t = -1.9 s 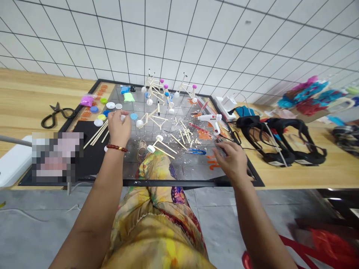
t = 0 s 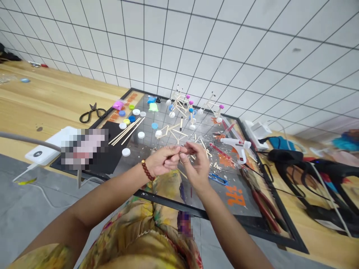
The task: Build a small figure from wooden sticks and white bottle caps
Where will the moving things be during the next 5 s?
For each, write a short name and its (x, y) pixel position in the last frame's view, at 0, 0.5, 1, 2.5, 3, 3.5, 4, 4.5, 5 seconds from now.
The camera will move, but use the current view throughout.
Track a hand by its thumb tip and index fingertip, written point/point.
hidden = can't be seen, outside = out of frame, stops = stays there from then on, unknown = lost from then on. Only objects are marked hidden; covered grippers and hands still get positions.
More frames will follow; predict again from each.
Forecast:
left hand: (184, 147)/(186, 151) (176, 147)/(190, 144) (173, 143)/(192, 147) (163, 146)/(160, 138) (171, 175)/(178, 142) (169, 166)/(167, 158) (167, 165)/(166, 160) (168, 164)/(166, 157) (166, 164)/(163, 157)
right hand: (184, 155)/(186, 143) (184, 153)/(184, 143) (191, 153)/(189, 152) (225, 148)/(220, 147) (185, 161)/(188, 163) (181, 166)/(186, 166) (182, 163)/(185, 160) (179, 167)/(181, 169) (187, 160)/(188, 160)

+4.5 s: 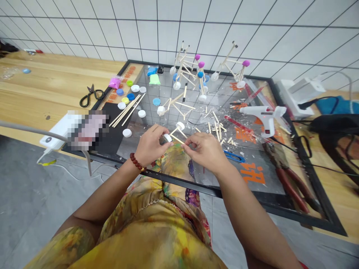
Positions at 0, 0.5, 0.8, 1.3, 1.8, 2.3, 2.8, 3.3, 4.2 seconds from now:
wooden stick frame with two white cap wheels: (177, 137) (176, 136) (175, 138) (175, 138) (179, 138) (180, 137) (177, 134) (176, 137) (174, 143)
left hand: (170, 143)/(167, 136) (169, 143)/(165, 136) (168, 145)/(164, 136) (164, 141)/(163, 131) (164, 134)/(170, 127) (183, 155)/(175, 143) (174, 150)/(171, 142) (164, 150)/(164, 143) (157, 152)/(157, 152)
right hand: (183, 145)/(186, 147) (193, 137)/(194, 137) (191, 140)/(192, 138) (186, 147)/(187, 151) (193, 141)/(185, 125) (190, 139)/(183, 128) (187, 136)/(183, 130) (187, 141)/(186, 133) (183, 153)/(186, 142)

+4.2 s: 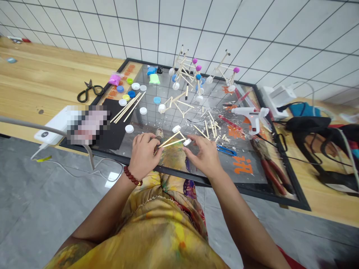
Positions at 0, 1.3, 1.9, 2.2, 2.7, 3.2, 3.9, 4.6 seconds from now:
left hand: (160, 147)/(160, 147) (162, 149)/(161, 139) (159, 148)/(157, 143) (159, 149)/(158, 147) (159, 149)/(159, 146) (159, 149)/(161, 139) stops
right hand: (184, 147)/(186, 138) (191, 146)/(195, 137) (197, 143)/(199, 139) (198, 144)/(199, 140) (193, 148)/(193, 142) (196, 146)/(196, 140) (210, 141)/(210, 137) (261, 121)/(276, 118)

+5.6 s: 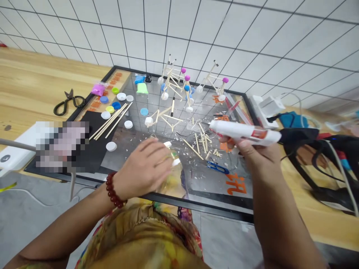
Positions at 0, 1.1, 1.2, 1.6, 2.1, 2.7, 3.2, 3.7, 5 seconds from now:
white hot glue gun: (246, 133) (200, 147) (200, 147) (200, 148) (197, 148) (199, 148) (201, 150) (206, 152) (205, 150)
left hand: (172, 172)/(175, 165) (159, 159)/(155, 157) (158, 159)/(155, 157) (156, 157)/(154, 157) (157, 158)/(155, 156) (157, 158)/(154, 156) (163, 165)/(157, 161) (162, 168)/(160, 163) (160, 166)/(162, 161)
right hand: (235, 141)/(230, 138) (198, 154)/(199, 146) (197, 154)/(198, 148) (198, 154)/(199, 146) (195, 154)/(197, 146) (197, 154)/(199, 146) (199, 156)/(199, 147) (205, 159)/(202, 156) (203, 157)/(203, 154)

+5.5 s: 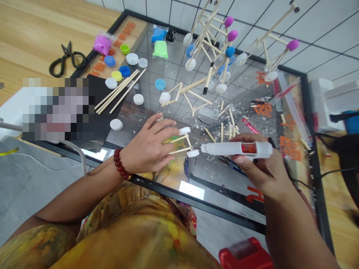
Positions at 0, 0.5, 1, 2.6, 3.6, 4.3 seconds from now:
white hot glue gun: (238, 149) (242, 147) (243, 146) (234, 138) (233, 137) (235, 140)
right hand: (231, 156)/(230, 149) (234, 153)/(234, 145) (236, 152)/(238, 147) (226, 144)/(227, 137) (225, 145)/(232, 137) (227, 147)/(231, 141)

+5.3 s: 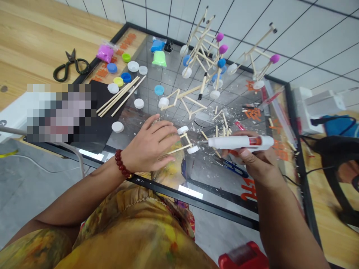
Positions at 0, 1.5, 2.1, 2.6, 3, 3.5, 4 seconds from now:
white hot glue gun: (241, 143) hidden (276, 122) stops
left hand: (173, 156)/(179, 142) (167, 132)/(166, 102) (167, 135)/(166, 125) (173, 164)/(171, 147) (155, 155)/(155, 150) (158, 156)/(155, 151) (148, 147)/(147, 145)

